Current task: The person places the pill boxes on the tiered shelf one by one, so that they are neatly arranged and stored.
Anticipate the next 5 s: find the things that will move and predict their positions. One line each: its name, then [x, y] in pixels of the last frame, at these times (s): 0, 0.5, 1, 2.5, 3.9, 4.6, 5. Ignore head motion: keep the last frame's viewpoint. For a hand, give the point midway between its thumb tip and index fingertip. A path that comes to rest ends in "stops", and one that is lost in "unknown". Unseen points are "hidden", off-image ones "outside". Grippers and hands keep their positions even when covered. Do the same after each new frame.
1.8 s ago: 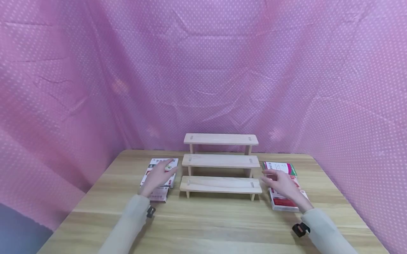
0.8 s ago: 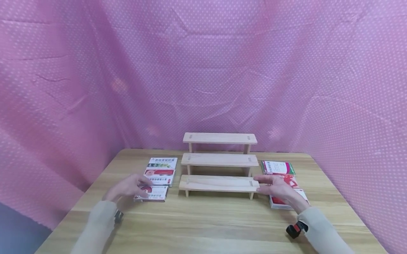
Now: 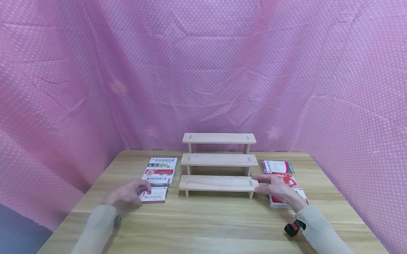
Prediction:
white pill box with maroon arcs: [151, 194] [153, 187] [159, 167] [191, 143] [230, 135] [235, 135] [237, 136]
left hand: [143, 199] [144, 190] [150, 172] [180, 148] [219, 137] [227, 136] [227, 136]

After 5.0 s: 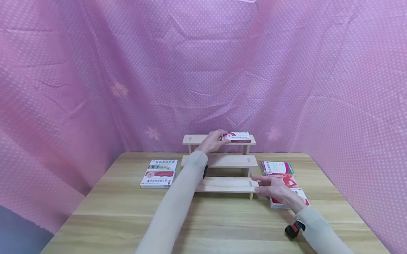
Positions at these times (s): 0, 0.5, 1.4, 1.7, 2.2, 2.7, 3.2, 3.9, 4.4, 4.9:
left hand: [227, 137] [227, 138] [217, 136] [209, 137] [195, 137] [179, 147] [170, 158] [160, 169] [155, 175] [152, 181]

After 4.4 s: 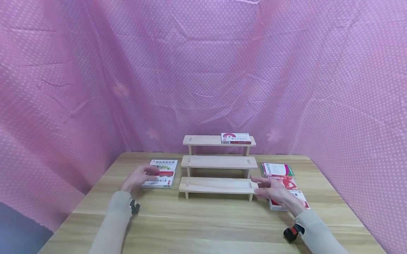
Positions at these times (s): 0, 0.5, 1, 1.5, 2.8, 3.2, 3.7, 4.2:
red and white pill box: [158, 179] [157, 181] [158, 182] [162, 168] [179, 141] [191, 137] [202, 138] [203, 138]
left hand: [156, 174] [153, 181] [152, 184] [153, 170] [170, 146] [182, 142] [192, 139] [194, 138]

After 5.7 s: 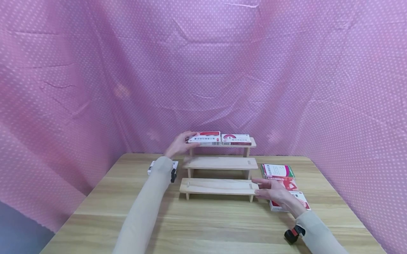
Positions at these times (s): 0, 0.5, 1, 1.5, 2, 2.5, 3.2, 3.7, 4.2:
left hand: [195, 139] [194, 138] [184, 137] [174, 143] [165, 157] [162, 167] [162, 171] [161, 173] [161, 165]

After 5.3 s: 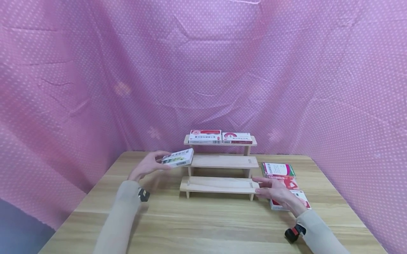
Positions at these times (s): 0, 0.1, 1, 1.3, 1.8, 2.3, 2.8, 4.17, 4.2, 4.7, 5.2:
white pill box with green pictures: [177, 158] [179, 158] [193, 158] [197, 158] [201, 159] [204, 160] stops
left hand: [168, 162] [170, 162] [184, 160] [188, 160] [191, 159] [194, 159] [194, 159] [193, 158] [193, 158] [186, 160] [182, 174]
right hand: [251, 185] [251, 184] [251, 185] [251, 184] [251, 184] [251, 184] [251, 184] [264, 181] [265, 181] [286, 186] [293, 193]

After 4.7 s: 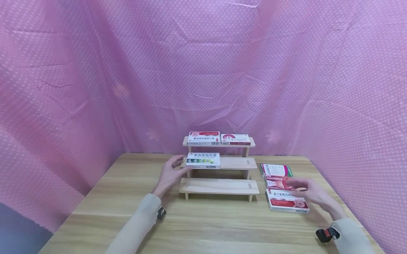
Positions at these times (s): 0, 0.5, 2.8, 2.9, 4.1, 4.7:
red and white pill box: [287, 201] [287, 201] hidden [267, 170] [243, 161] [238, 160]
left hand: [185, 162] [181, 175] [180, 182] stops
right hand: [285, 187] [291, 194] unknown

